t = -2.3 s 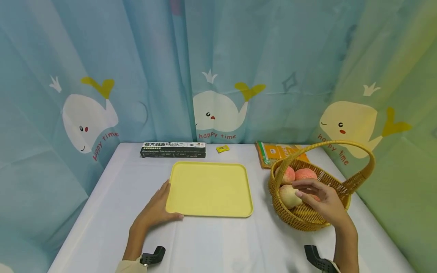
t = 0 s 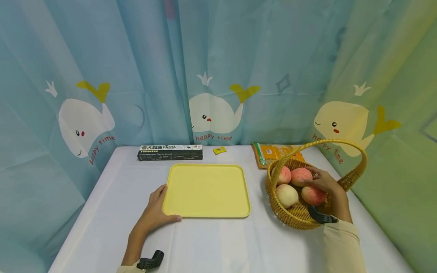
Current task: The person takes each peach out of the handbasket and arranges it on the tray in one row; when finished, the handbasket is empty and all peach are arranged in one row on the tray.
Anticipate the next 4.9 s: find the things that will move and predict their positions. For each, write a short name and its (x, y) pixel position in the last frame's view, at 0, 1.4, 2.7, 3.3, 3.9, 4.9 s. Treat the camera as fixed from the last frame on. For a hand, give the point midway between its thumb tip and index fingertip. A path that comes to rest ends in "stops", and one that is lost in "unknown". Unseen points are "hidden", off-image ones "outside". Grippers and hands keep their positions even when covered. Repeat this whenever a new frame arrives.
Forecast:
pink peach: (302, 177) (303, 175) (319, 178) (318, 187) (305, 194) (240, 193)
right hand: (312, 174) (314, 171) (331, 176) (323, 183) (309, 191) (247, 192)

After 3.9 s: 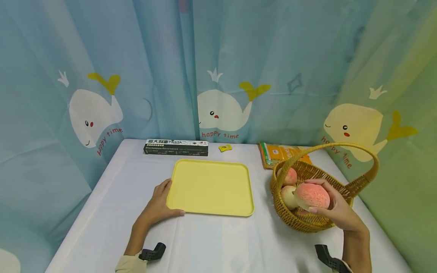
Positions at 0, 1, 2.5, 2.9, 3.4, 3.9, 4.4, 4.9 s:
pink peach: (312, 197) (244, 193) (200, 179) (192, 178) (187, 177) (182, 177) stops
right hand: (316, 195) (251, 192) (207, 179) (199, 178) (193, 176) (189, 176) stops

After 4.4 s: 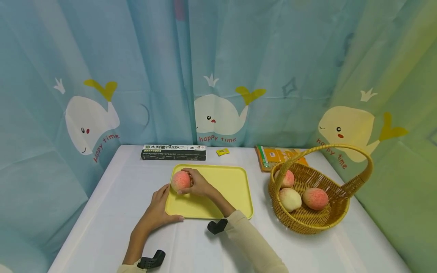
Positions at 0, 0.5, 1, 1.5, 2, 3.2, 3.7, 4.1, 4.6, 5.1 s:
right hand: (188, 181) (187, 180) (189, 179) (194, 172) (202, 159) (276, 191) (309, 190) (309, 185) (307, 173) (303, 171)

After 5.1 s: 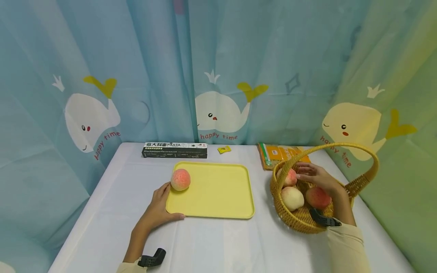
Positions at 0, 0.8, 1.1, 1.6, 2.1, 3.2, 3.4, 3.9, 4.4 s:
pink peach: (288, 177) (288, 177) (289, 178) (288, 177) (289, 177) (302, 175) (305, 177) (312, 186) (302, 198)
right hand: (305, 170) (300, 172) (296, 173) (294, 175) (294, 175) (308, 172) (311, 173) (318, 183) (309, 196)

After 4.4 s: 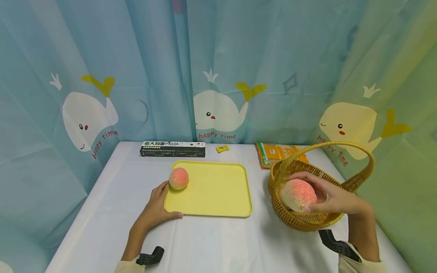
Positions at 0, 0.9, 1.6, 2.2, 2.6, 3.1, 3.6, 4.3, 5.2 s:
pink peach: (298, 195) (247, 187) (217, 184) (205, 181) (202, 179) stops
right hand: (305, 194) (252, 187) (224, 183) (212, 178) (209, 176) (207, 177) (207, 178) (207, 179) (210, 177)

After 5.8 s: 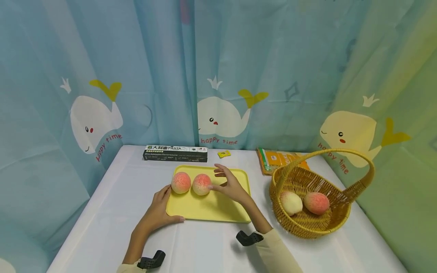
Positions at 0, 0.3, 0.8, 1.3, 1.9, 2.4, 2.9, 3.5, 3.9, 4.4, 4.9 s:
pink peach: (316, 203) (316, 203) (316, 203) (316, 203) (316, 203) (316, 203) (316, 202) (316, 202) (317, 202) (318, 199) (319, 195)
right hand: (220, 175) (224, 179) (247, 191) (289, 194) (314, 184) (321, 190) (319, 194) (319, 198) (321, 198) (323, 196) (326, 191)

